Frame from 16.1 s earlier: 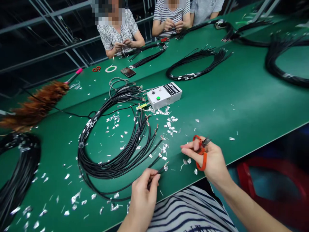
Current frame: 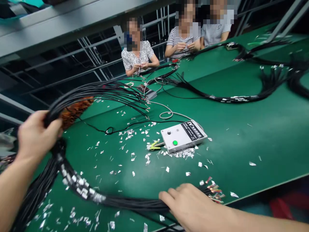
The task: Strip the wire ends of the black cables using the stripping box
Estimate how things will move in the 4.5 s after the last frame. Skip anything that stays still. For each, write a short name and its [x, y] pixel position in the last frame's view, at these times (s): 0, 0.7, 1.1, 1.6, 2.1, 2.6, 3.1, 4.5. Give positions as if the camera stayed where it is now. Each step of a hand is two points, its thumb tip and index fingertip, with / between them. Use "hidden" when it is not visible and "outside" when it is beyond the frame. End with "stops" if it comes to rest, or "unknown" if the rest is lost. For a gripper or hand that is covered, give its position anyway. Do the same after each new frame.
white stripping box: [183, 136] [183, 139] [189, 141] stops
bundle of black cables: [80, 186] [92, 163] [91, 163] [93, 164] [98, 161] stops
single black cable: hidden hidden hidden hidden [142, 179] [150, 177] [148, 182] [148, 178]
left hand: [66, 120]/[60, 118] [126, 181]/[121, 187] [151, 183]/[152, 184] [155, 180]/[156, 182] [153, 173]/[154, 177] [153, 175]/[156, 180] [155, 175]/[156, 182] [158, 176]/[154, 182]
right hand: [179, 209]/[167, 205] [177, 153]/[170, 129] [166, 182]/[161, 179] [173, 178]/[166, 177] [166, 195]/[158, 199] [161, 170]/[160, 176] [157, 173]/[161, 177] [156, 171]/[158, 170]

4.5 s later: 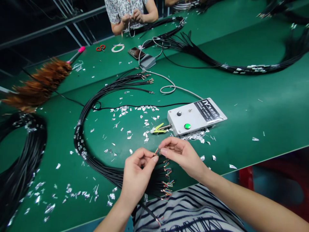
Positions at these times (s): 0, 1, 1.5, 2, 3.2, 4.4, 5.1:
single black cable: [149, 159] [148, 159] [146, 157] [147, 156] [150, 151] [144, 136] [146, 136]
left hand: [160, 156]/[155, 161] [157, 156]/[159, 153] [157, 151]/[154, 153] [159, 154]/[155, 154] [155, 147]/[155, 151] [152, 132]/[149, 136] [153, 132]/[150, 135]
right hand: [159, 151]/[159, 149] [156, 153]/[160, 156] [156, 154]/[156, 156] [156, 151]/[157, 153] [164, 146]/[162, 150] [164, 125]/[166, 132] [164, 127]/[165, 131]

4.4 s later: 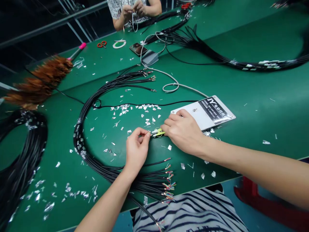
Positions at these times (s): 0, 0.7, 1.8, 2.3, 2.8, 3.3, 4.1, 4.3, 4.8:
single black cable: [145, 137] [146, 137] [139, 143] [141, 166] [132, 156] [125, 147] stops
single black cable: [152, 164] [152, 164] hidden hidden [140, 161] [146, 163] [147, 169] stops
left hand: [153, 133]/[150, 136] [155, 132]/[151, 136] [150, 140]/[146, 139] [153, 161]/[150, 156] unknown
right hand: [166, 126]/[168, 133] [166, 127]/[167, 131] [199, 142]/[195, 144] [152, 157]/[151, 160] [173, 157]/[167, 152] [166, 153]/[162, 151] [160, 155]/[162, 159] [161, 156]/[161, 160] [156, 158]/[157, 159]

